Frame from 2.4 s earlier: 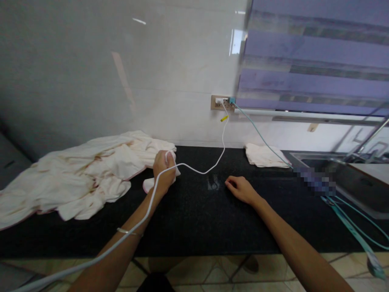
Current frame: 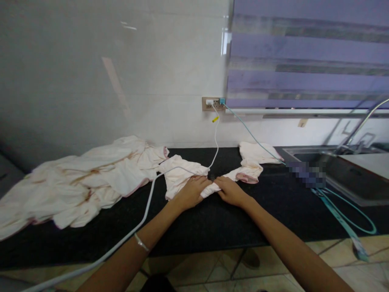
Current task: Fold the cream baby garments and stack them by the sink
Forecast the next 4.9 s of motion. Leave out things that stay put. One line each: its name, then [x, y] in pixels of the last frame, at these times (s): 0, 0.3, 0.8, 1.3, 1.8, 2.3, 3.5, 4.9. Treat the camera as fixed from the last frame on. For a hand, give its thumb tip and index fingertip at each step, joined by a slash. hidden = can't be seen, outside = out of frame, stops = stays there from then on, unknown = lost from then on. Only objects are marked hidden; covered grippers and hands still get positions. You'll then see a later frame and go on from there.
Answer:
cream baby pants with pink trim: [210, 183] [209, 175] [215, 167] [204, 177] [210, 188] [219, 216] [226, 215] [223, 209]
right hand: [217, 191]/[212, 187] [229, 175]/[230, 180] [248, 163]/[249, 163] [238, 165]/[238, 168] [228, 175]/[226, 173] [216, 190]/[214, 190] [235, 177]/[236, 171] [219, 191]/[224, 191]

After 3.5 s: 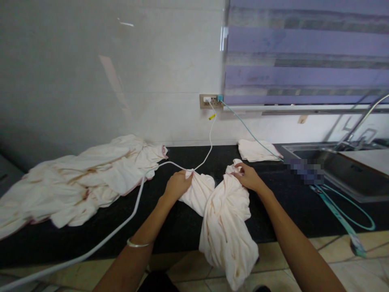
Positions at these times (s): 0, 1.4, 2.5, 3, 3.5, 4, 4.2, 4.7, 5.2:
cream baby pants with pink trim: [224, 213] [220, 207] [224, 180] [224, 200] [225, 209] [223, 208] [221, 208] [210, 209] [208, 209]
left hand: [194, 173]/[190, 177] [203, 182]/[201, 185] [192, 169]/[192, 178] [199, 181]/[194, 181] [194, 169]/[193, 169] [186, 172]/[187, 175] [183, 190]/[181, 191] [159, 209]/[160, 206] [181, 194]/[176, 183]
right hand: [233, 174]/[234, 169] [217, 189]/[221, 189] [224, 177]/[224, 178] [234, 199]/[225, 201] [224, 180]/[222, 175] unknown

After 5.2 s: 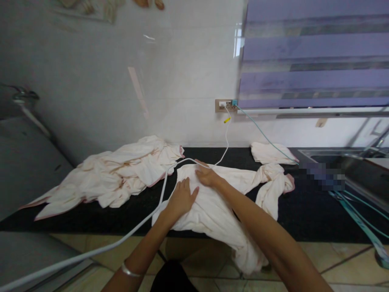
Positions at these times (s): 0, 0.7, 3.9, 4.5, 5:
cream baby pants with pink trim: [222, 204] [211, 207] [217, 204] [216, 204] [214, 201]
left hand: [198, 188]/[193, 179] [205, 184]/[203, 175] [211, 175]/[210, 171] [254, 169]/[250, 168] [247, 166]/[242, 164]
right hand: [196, 172]/[193, 163] [266, 181]/[263, 170] unknown

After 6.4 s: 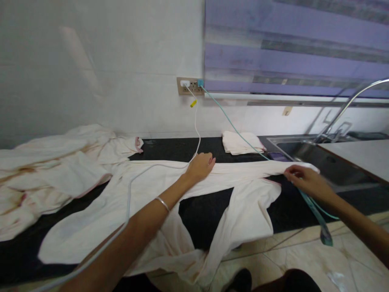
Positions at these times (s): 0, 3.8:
cream baby pants with pink trim: [179, 201] [189, 204]
left hand: [214, 160]/[211, 163] [181, 216]/[180, 193]

